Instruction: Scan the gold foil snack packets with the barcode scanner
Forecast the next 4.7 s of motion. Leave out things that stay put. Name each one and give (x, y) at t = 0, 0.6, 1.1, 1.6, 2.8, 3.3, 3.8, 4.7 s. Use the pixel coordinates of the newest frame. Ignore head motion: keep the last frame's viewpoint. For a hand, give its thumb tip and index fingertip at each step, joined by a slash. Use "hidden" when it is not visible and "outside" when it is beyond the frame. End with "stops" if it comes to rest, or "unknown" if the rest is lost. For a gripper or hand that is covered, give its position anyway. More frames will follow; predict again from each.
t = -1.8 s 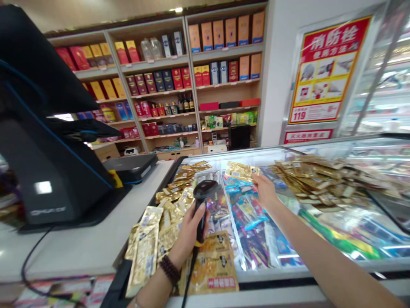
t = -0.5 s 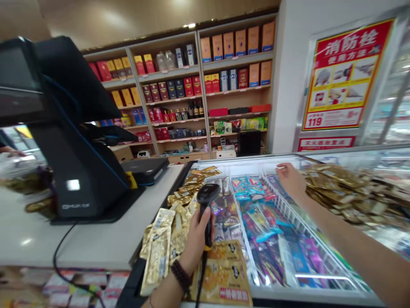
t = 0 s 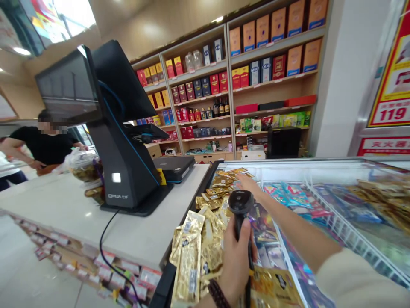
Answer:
black handheld barcode scanner: (241, 210) (248, 213) (252, 215) (261, 220) (265, 222) (266, 222) (258, 217) (238, 211)
gold foil snack packet: hidden (269, 199) (282, 204) (283, 200) (276, 196) outside hidden hidden
left hand: (249, 217)/(249, 227) (258, 219)/(254, 229) (263, 221)/(257, 231) (272, 228)/(263, 237) (275, 233)/(266, 242) (278, 234)/(267, 247) (273, 228)/(262, 236) (246, 220)/(246, 225)
right hand: (236, 184)/(232, 176) (264, 202)/(259, 195) (280, 210)/(292, 207) (287, 199)/(289, 204) (287, 197)/(285, 193) (405, 186)/outside unknown

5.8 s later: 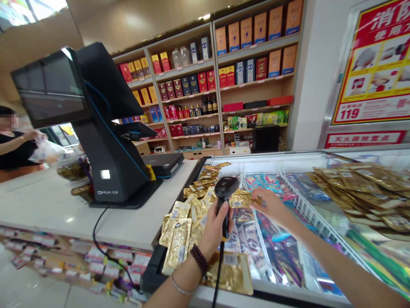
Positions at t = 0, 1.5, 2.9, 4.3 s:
black handheld barcode scanner: (225, 194) (234, 200) (224, 194) (230, 198)
gold foil snack packet: (242, 198) (259, 178) hidden hidden
gold foil snack packet: hidden (254, 197) (254, 197) (254, 185)
left hand: (230, 200)/(229, 211) (238, 207)/(234, 215) (230, 200)/(227, 207) (235, 203)/(232, 213)
right hand: (248, 203)/(250, 201) (265, 182)/(271, 177) unknown

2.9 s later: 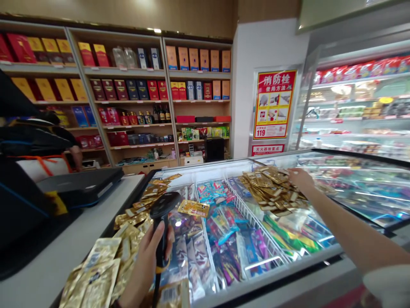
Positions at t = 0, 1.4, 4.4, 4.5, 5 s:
black handheld barcode scanner: (163, 215) (169, 218) (153, 217) (157, 215) (164, 217)
gold foil snack packet: (193, 208) (194, 198) hidden hidden hidden
gold foil snack packet: hidden hidden hidden (186, 212) (200, 207)
left hand: (168, 220)/(168, 228) (172, 223)/(173, 234) (153, 221)/(161, 232) (158, 220)/(165, 229) (167, 222)/(169, 234)

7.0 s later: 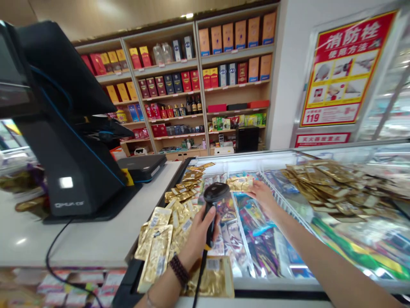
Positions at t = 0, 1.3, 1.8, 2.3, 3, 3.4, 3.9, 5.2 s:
black handheld barcode scanner: (215, 200) (201, 195) (195, 194) (201, 194) (209, 197) (207, 196) (209, 198) (213, 199)
left hand: (219, 205)/(216, 217) (204, 200)/(207, 209) (196, 199)/(204, 208) (204, 199)/(208, 209) (213, 203)/(213, 214) (210, 201)/(212, 211) (213, 202)/(213, 211) (218, 204)/(216, 215)
right hand: (244, 184)/(247, 182) (263, 172)/(258, 170) unknown

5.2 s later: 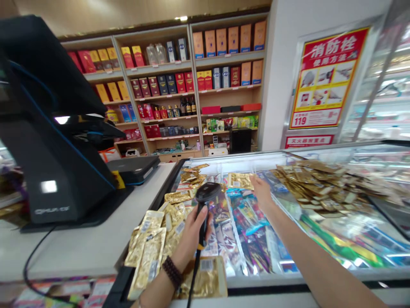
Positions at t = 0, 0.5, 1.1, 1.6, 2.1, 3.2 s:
black handheld barcode scanner: (206, 200) (207, 200) (198, 196) (198, 196) (206, 200) (206, 201)
gold foil snack packet: hidden (219, 188) (219, 188) (220, 187) (229, 186) (228, 180)
left hand: (211, 205)/(210, 216) (214, 209)/(209, 213) (203, 201)/(203, 210) (201, 200)/(202, 210) (209, 205)/(209, 215) (209, 207)/(208, 217)

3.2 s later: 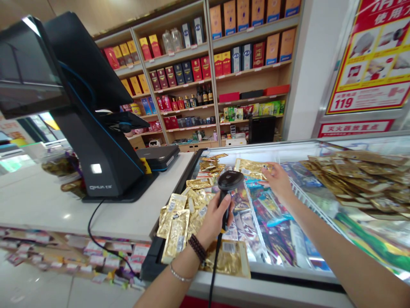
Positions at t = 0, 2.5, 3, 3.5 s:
black handheld barcode scanner: (229, 187) (213, 181) (227, 186) (232, 188)
gold foil snack packet: hidden (237, 186) (252, 177) (247, 173)
left hand: (233, 193)/(230, 203) (218, 184)/(221, 193) (233, 192)/(230, 203) (237, 194)/(234, 205)
right hand: (258, 168)/(262, 165) (245, 189)/(247, 182) (257, 180)/(259, 176) (253, 176)/(254, 173)

